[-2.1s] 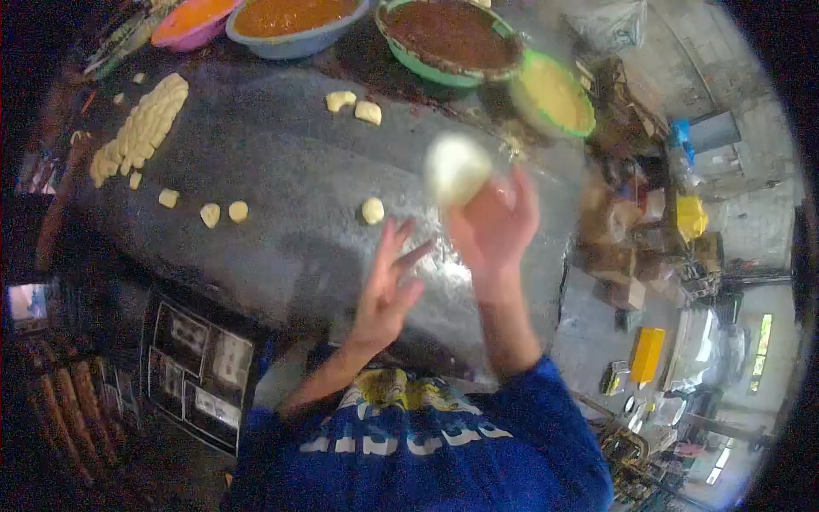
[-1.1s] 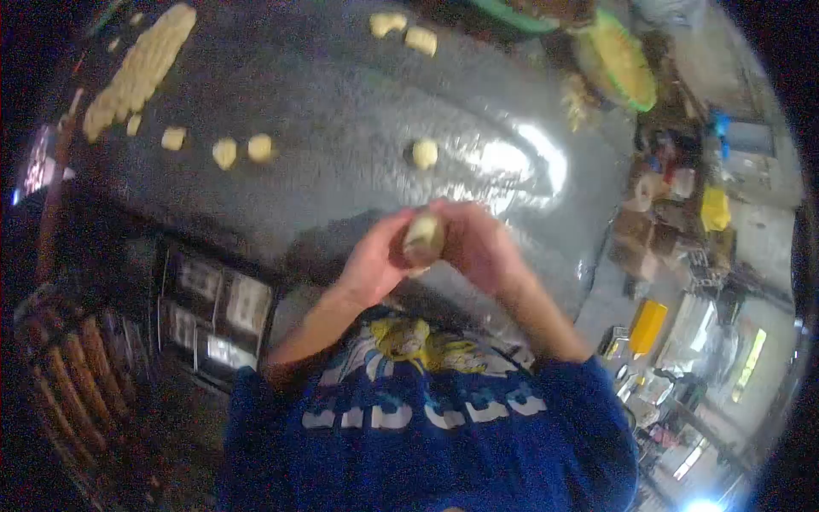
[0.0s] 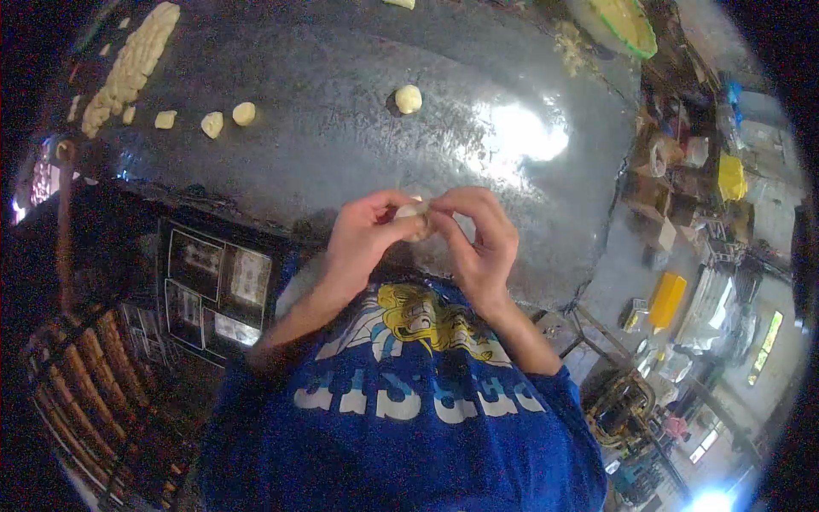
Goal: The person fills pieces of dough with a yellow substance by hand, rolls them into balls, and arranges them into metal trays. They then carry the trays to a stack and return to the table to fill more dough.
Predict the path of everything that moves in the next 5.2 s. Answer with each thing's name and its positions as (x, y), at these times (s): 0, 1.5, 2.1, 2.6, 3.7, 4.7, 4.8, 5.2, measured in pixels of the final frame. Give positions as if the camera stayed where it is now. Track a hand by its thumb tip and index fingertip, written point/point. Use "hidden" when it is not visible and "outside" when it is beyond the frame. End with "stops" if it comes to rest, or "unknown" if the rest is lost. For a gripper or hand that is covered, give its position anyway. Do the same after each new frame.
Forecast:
dough piece with brown filling: (415, 215) (441, 213) (466, 269) (439, 207) (372, 117) stops
dough piece with brown filling: (406, 209) (406, 209) (406, 209) (406, 209) (474, 277) outside outside (397, 208)
left hand: (414, 225)/(422, 205) (421, 223)/(440, 210) (494, 284)/(497, 260) (456, 252)/(466, 218) (519, 297)/(524, 268) (244, 168)/(250, 156) (254, 163)/(259, 150) (371, 170)/(401, 153)
right hand: (435, 224)/(442, 201) (449, 253)/(448, 236) (505, 276)/(500, 267) (478, 243)/(492, 215) (488, 278)/(473, 268) outside outside (412, 185)/(391, 186)

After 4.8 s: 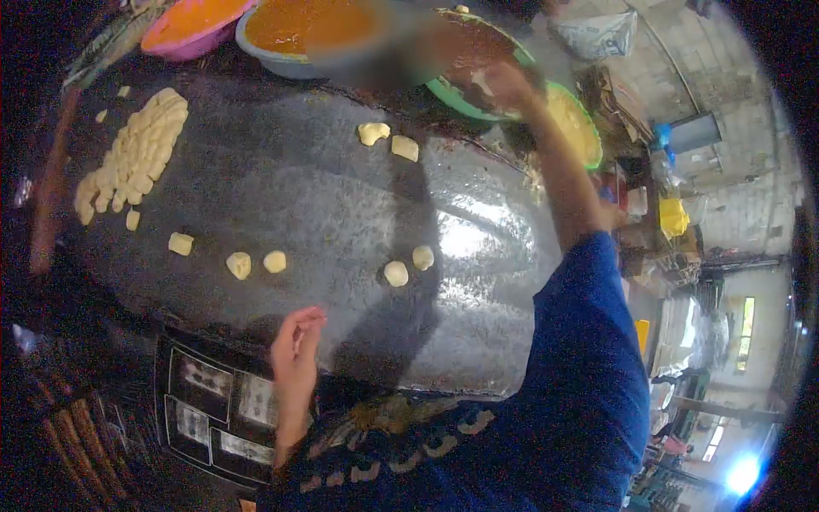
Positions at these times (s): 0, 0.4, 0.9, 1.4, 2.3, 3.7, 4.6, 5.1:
dough piece with brown filling: (482, 81) (433, 354) (476, 375) (439, 355) (487, 391) (484, 380) (444, 261) (444, 261)
dough piece with yellow filling: (404, 148) (404, 148) (404, 148) (404, 148) (404, 148) (404, 148) (404, 148) (492, 193)
left hand: (316, 325)/(316, 312) (424, 335)/(439, 316) (484, 383)/(487, 370) (454, 371)/(453, 345) (506, 404)/(504, 385) (501, 392)/(497, 372) (345, 331)/(339, 306) (490, 332)/(489, 314)
right hand: (481, 89)/(481, 84) (454, 342)/(436, 343) (494, 393)/(499, 385) (467, 362)/(476, 350) (514, 404)/(517, 394) (515, 393)/(515, 383) (423, 173)/(431, 152) (461, 346)/(455, 331)

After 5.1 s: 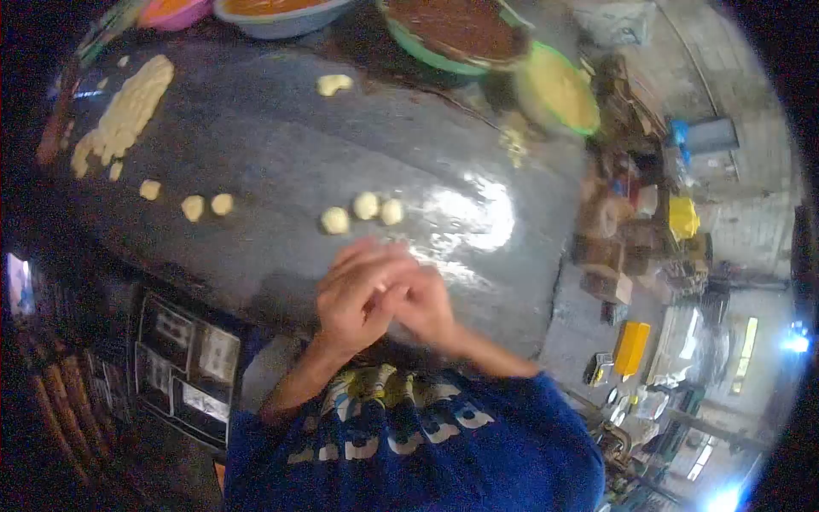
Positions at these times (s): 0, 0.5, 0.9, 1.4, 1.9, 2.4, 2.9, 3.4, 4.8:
dough piece with yellow filling: (448, 139) (556, 211) (551, 90) (569, 121) (475, 369) (436, 357) (392, 344) (483, 376) (432, 365)
left hand: (397, 278)/(395, 254) (518, 314)/(497, 251) (347, 264)/(350, 248) (399, 264)/(404, 251) (474, 375)/(468, 365) (431, 358)/(434, 339) (386, 348)/(392, 326) (484, 387)/(486, 362) (435, 377)/(444, 364)
right hand: (375, 297)/(371, 279) (593, 227)/(577, 210) (541, 94)/(545, 91) (581, 109)/(568, 112) (491, 361)/(479, 355) (440, 391)/(441, 387) (405, 361)/(405, 355) (495, 375)/(498, 366) (454, 370)/(454, 362)

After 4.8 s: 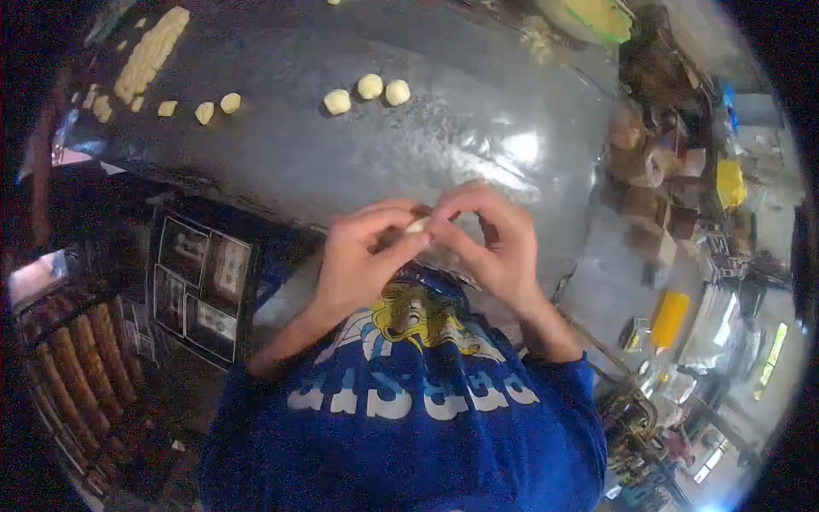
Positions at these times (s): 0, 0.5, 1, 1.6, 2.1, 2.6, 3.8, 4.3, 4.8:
dough piece with yellow filling: (417, 227) (438, 242) (397, 109) (391, 113) stops
dough piece with yellow filling: (205, 113) (205, 113) (205, 113) (241, 117) (344, 105) (486, 115) (599, 17) (562, 75) (470, 275)
left hand: (417, 239)/(429, 221) (443, 258)/(448, 226) (275, 132)/(273, 97) (221, 125)/(228, 114) (512, 269)/(517, 238) (502, 141)/(493, 115) (315, 102)/(324, 93) (379, 127)/(392, 119) (463, 270)/(465, 268)
right hand: (439, 226)/(437, 212) (454, 261)/(458, 233) (380, 121)/(400, 107) (303, 123)/(301, 98) (464, 271)/(468, 249) (557, 112)/(513, 94) (597, 21)/(591, 18) (584, 67)/(567, 68) (503, 267)/(493, 255)

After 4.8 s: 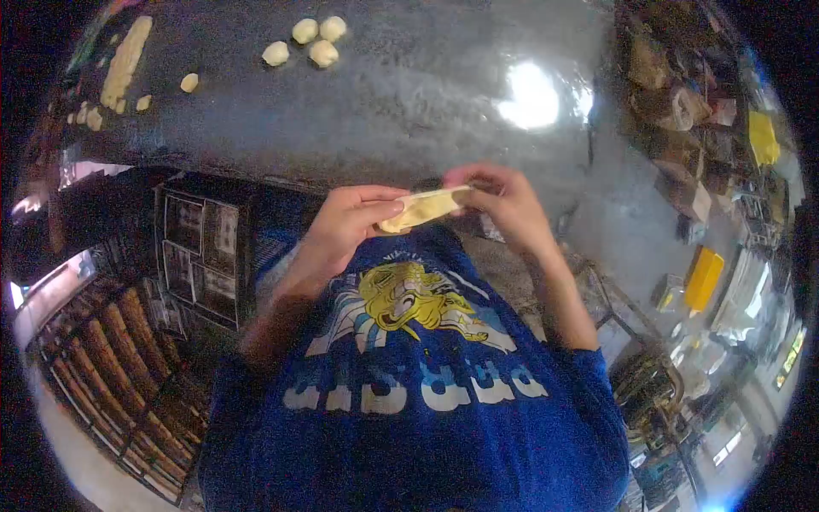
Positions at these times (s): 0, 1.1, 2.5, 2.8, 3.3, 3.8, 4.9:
dough piece with yellow filling: (422, 209) (205, 183) (269, 132) (201, 139) (231, 174) (340, 221) (273, 75)
left hand: (398, 201)/(412, 200) (232, 183)/(240, 163) (267, 148)/(288, 117) (213, 149)/(217, 118) (241, 196)/(236, 184) (333, 219)/(340, 192) (271, 89)/(260, 62)
right hand: (459, 196)/(447, 183) (226, 201)/(206, 185) (288, 191)/(257, 170) (224, 142)/(213, 120) (250, 192)/(229, 174) (353, 225)/(346, 204) (302, 59)/(310, 42)

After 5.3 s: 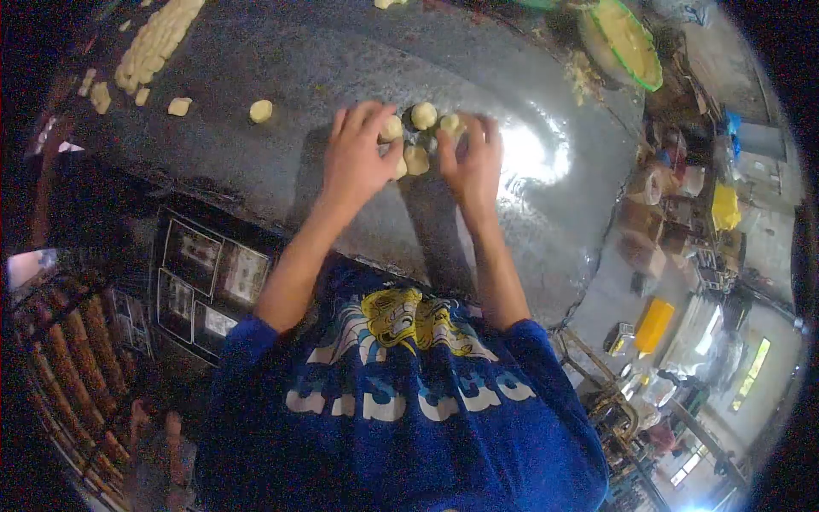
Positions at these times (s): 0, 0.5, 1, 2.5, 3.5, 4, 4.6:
round dough ball: (424, 116) (414, 125) hidden (412, 129) stops
dough piece with brown filling: (390, 128) (398, 134) (394, 136) hidden (374, 140) stops
dough piece with brown filling: (450, 127) (435, 133) (423, 129) (436, 131) stops
dough piece with yellow filling: (388, 3) (388, 3) (388, 3) hidden (638, 50) (558, 166) (289, 205)
left hand: (392, 139)/(392, 108) (404, 138)/(416, 106) (400, 148)/(398, 113) (422, 118)/(424, 90) (419, 222)/(420, 212) (460, 171)/(474, 165) (306, 206)/(326, 194)
right hand: (449, 134)/(460, 119) (431, 140)/(432, 125) (417, 140)/(415, 118) (388, 136)/(387, 129) (628, 47)/(624, 40) (560, 145)/(528, 146) (339, 226)/(337, 205)

